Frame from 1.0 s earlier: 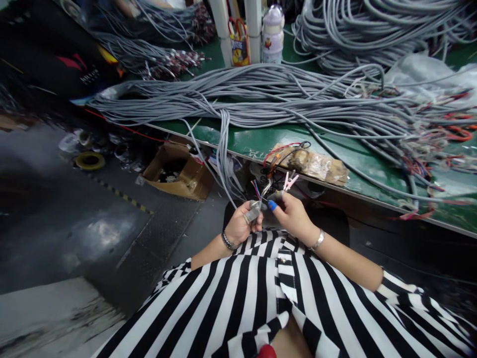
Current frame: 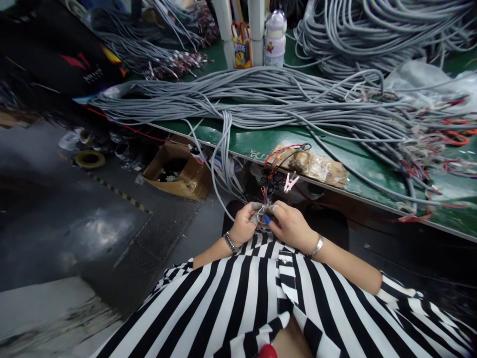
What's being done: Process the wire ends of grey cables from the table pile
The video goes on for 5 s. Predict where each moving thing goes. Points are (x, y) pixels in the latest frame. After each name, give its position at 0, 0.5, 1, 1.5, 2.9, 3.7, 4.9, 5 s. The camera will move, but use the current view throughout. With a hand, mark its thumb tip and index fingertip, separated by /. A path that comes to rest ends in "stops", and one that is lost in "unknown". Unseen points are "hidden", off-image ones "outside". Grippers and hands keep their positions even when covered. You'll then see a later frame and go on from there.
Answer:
grey cable with stripped coloured wire ends: (259, 211) (243, 199) (252, 208) (254, 210) (261, 221) (254, 208) (257, 207) (253, 204)
left hand: (265, 216)/(264, 210) (250, 199)/(247, 202) (251, 212)/(253, 215) (249, 212)/(253, 217) (263, 232)/(261, 231) (259, 211)/(256, 207) (258, 212)/(257, 208) (254, 209)/(253, 204)
right hand: (268, 219)/(271, 221) (268, 234)/(270, 233) (261, 210)/(259, 204) (262, 209)/(263, 198) (264, 204)/(266, 199) (259, 214)/(259, 212) (269, 203)/(267, 211) (280, 199)/(275, 209)

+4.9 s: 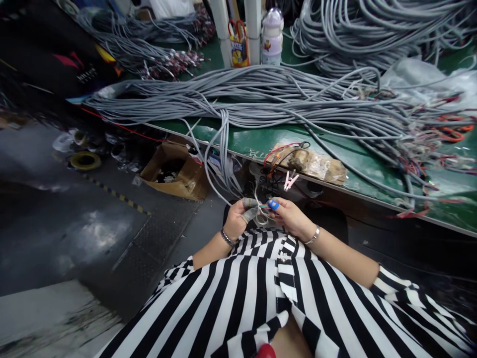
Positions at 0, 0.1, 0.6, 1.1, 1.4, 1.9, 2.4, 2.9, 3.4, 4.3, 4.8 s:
left hand: (259, 211)/(258, 207) (254, 208)/(253, 203) (256, 211)/(258, 208) (256, 212)/(258, 209) (256, 212)/(258, 209) (256, 213)/(259, 210) (251, 209)/(255, 206) (247, 210)/(251, 208) (252, 217)/(255, 214) stops
right hand: (270, 202)/(268, 210) (281, 198)/(275, 208) (277, 216)/(277, 216) (274, 214)/(276, 214) (274, 214)/(278, 215) (270, 216)/(276, 217) (267, 228)/(274, 232) (287, 209)/(280, 208) (276, 219)/(275, 219) stops

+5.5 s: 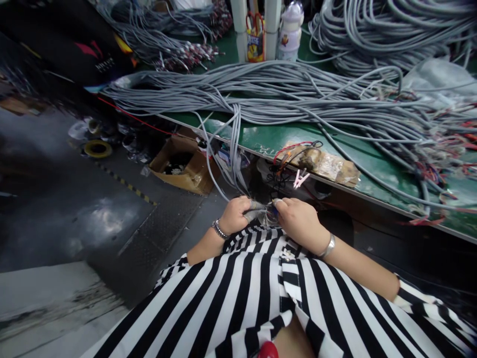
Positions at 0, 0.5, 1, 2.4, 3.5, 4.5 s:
grey cable with stripped coloured wire ends: (264, 209) (256, 211) (257, 218) (264, 193) (256, 198) (274, 198)
left hand: (261, 213)/(261, 211) (256, 213)/(252, 189) (260, 224)/(264, 209) (259, 197)/(260, 191) (255, 204)/(255, 202) (274, 199)/(276, 198)
right hand: (281, 211)/(279, 212) (278, 209)/(280, 204) (272, 221)/(258, 219) (276, 214)/(272, 198) (278, 210)/(269, 194) (317, 179)/(312, 194)

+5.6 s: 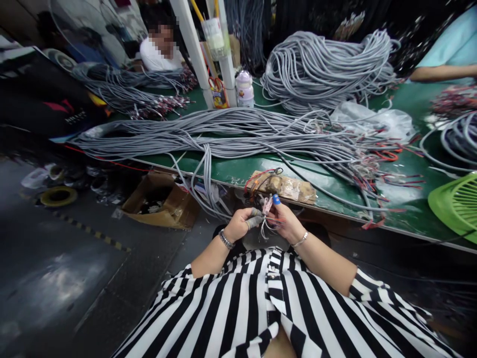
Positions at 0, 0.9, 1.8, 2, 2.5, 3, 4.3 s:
grey cable with stripped coloured wire ends: (262, 217) (253, 230) (258, 229) (256, 232) (250, 239) (240, 234) (243, 230)
left hand: (264, 220)/(261, 222) (252, 232)/(254, 230) (258, 233)/(259, 231) (257, 236)/(258, 236) (249, 242)/(252, 237) (245, 236)/(250, 229) (241, 233)/(243, 236)

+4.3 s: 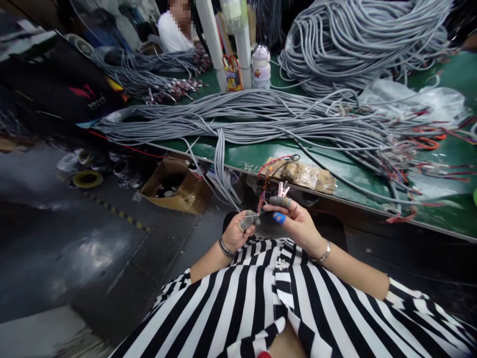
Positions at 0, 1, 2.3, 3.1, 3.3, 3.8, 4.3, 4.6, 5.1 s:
grey cable with stripped coloured wire ends: (256, 215) (258, 223) (266, 223) (272, 197) (273, 198) (274, 203) (275, 214) (269, 231) (267, 206)
left hand: (255, 217)/(255, 222) (258, 223)/(257, 227) (266, 229)/(269, 226) (269, 201)/(270, 197) (270, 200)/(272, 198) (272, 206)/(274, 204) (271, 214)/(274, 213) (265, 228)/(267, 228) (264, 209)/(266, 206)
right hand: (276, 215)/(274, 203) (271, 226)/(262, 220) (268, 222)/(280, 229) (289, 183)/(284, 198) (288, 180)/(283, 195) (288, 177)/(279, 189) (294, 180)/(286, 195) (298, 184)/(289, 200) (286, 185)/(282, 196)

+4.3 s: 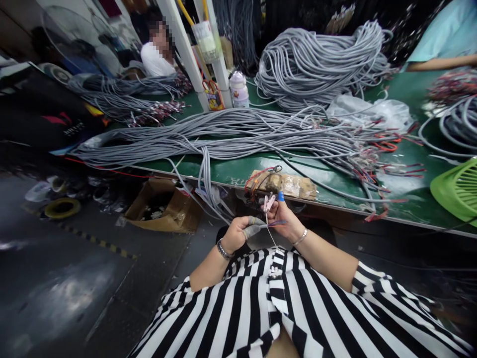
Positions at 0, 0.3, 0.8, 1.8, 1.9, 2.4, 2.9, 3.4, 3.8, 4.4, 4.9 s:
grey cable with stripped coloured wire ends: (264, 226) (259, 244) (256, 219) (258, 238) (257, 247) (245, 222) (232, 216) hidden hidden hidden hidden
grey cable with stripped coloured wire ends: hidden hidden hidden hidden hidden hidden hidden (259, 146) (250, 135) (326, 278) (225, 230)
left hand: (260, 227)/(263, 225) (255, 242)/(258, 241) (252, 223)/(254, 219) (255, 239)/(258, 238) (252, 243)/(256, 242) (246, 225)/(246, 222) (240, 211)/(241, 203) (258, 152)/(261, 142) (255, 139)/(254, 140) (309, 271)/(311, 267) (226, 238)/(235, 241)
right hand: (278, 190)/(273, 206) (282, 194)/(276, 210) (271, 196)/(269, 208) (281, 193)/(273, 208) (281, 194)/(274, 209) (282, 205)/(280, 211) (302, 194)/(297, 193) (302, 183)/(299, 183) (303, 185)/(301, 186) (302, 186)/(302, 189) (299, 192)/(298, 192)

